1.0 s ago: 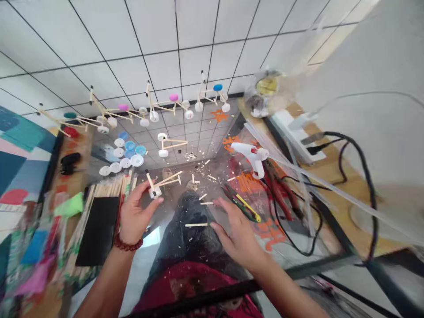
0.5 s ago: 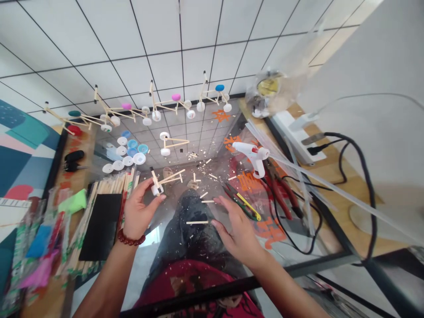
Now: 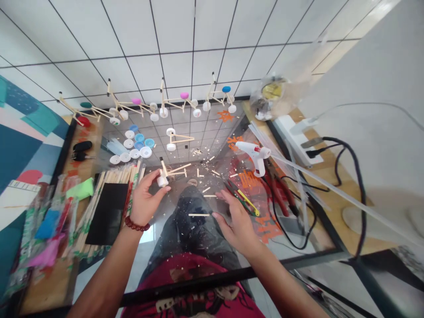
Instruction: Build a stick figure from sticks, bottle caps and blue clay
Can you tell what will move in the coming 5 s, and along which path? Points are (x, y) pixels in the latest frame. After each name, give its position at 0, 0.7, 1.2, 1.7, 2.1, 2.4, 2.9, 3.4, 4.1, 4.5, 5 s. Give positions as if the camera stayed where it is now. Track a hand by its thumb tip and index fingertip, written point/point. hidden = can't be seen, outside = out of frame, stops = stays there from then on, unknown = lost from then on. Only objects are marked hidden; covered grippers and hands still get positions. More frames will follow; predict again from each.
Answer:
right hand: (217, 211)/(222, 188) (201, 182)/(194, 162) (187, 178)/(182, 156) (188, 176)/(181, 157) (188, 176)/(181, 158) (189, 176)/(183, 157) (188, 177)/(183, 158) (188, 176)/(180, 158) (190, 177)/(183, 156) (205, 185)/(200, 165) (189, 179)/(182, 156)

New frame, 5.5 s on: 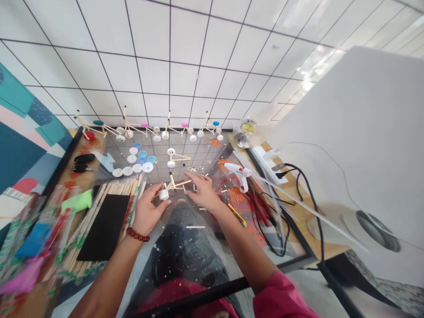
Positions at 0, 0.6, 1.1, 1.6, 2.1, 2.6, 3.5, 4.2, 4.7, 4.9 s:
left hand: (170, 198)/(164, 185) (169, 199)/(163, 184) (169, 199)/(163, 184) (169, 198)/(163, 184) (170, 199)/(165, 184) (169, 199)/(163, 184) (170, 200)/(163, 183) (171, 200)/(160, 180) (169, 194)/(153, 174) (160, 194)/(146, 176)
right hand: (187, 192)/(181, 175) (218, 191)/(213, 181) (220, 190)/(213, 186) (237, 181)/(249, 184) (231, 177)/(239, 171) (231, 177)/(238, 172) (232, 179)/(233, 172) (233, 178)/(236, 175) (244, 196)/(249, 188) (237, 221)/(235, 214)

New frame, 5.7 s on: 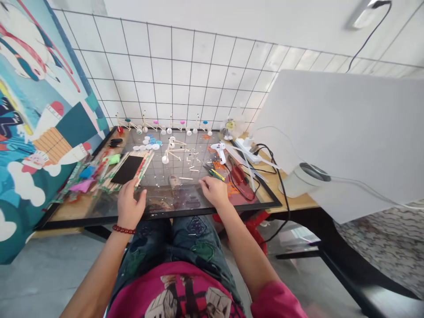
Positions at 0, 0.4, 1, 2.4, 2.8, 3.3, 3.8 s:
left hand: (144, 189)/(140, 180) (137, 191)/(137, 182) (159, 186)/(160, 188) (184, 171)/(182, 172) (167, 172)/(164, 171) (155, 185)/(159, 190) (132, 208)/(130, 209)
right hand: (202, 182)/(202, 186) (199, 183)/(199, 188) (199, 185)/(200, 189) (179, 176)/(179, 174) (186, 194)/(188, 194) (189, 189)/(190, 193) (190, 183)/(190, 187)

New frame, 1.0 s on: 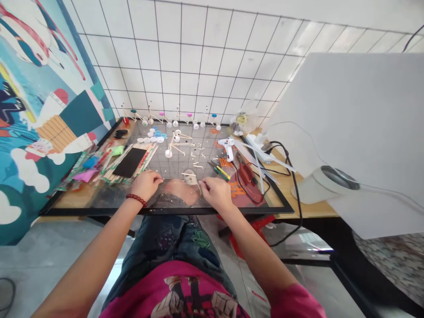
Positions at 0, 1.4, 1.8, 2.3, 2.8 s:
left hand: (160, 179)/(161, 182) (187, 166)/(184, 166) (169, 166)/(166, 165) (157, 178)/(160, 183) (130, 200)/(129, 201)
right hand: (202, 182)/(202, 186) (181, 170)/(182, 168) (187, 190)/(189, 190) (190, 185)/(192, 189) (192, 179)/(192, 183)

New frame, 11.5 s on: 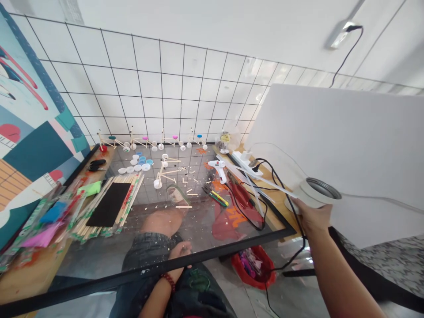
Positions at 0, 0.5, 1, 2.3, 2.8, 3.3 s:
left hand: (194, 245)/(195, 247) (201, 297)/(205, 287) (145, 186)/(145, 185) (165, 186)/(160, 181) (166, 189)/(160, 183) (160, 188)/(152, 180)

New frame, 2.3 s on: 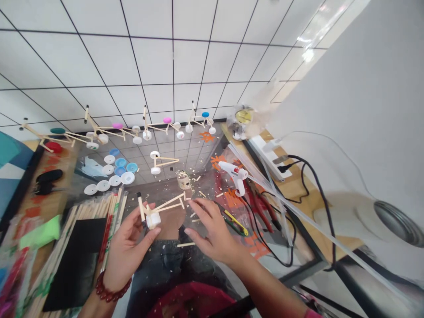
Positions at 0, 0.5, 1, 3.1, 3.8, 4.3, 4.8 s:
wooden stick frame with white bottle-cap wheel: (160, 212) (162, 213) (153, 207) (154, 208) stops
short wooden stick: (186, 245) (186, 245) (186, 245) (186, 245) (181, 206) (174, 199) (173, 200)
left hand: (158, 225)/(149, 204) (160, 226)/(151, 207) (151, 220)/(138, 201) (156, 226)/(136, 197) stops
right hand: (188, 229)/(188, 200) (190, 226)/(189, 200) (197, 217)/(199, 221) (201, 256)/(198, 254) (177, 214)/(180, 212) (175, 204)/(177, 205) (173, 204)/(176, 205)

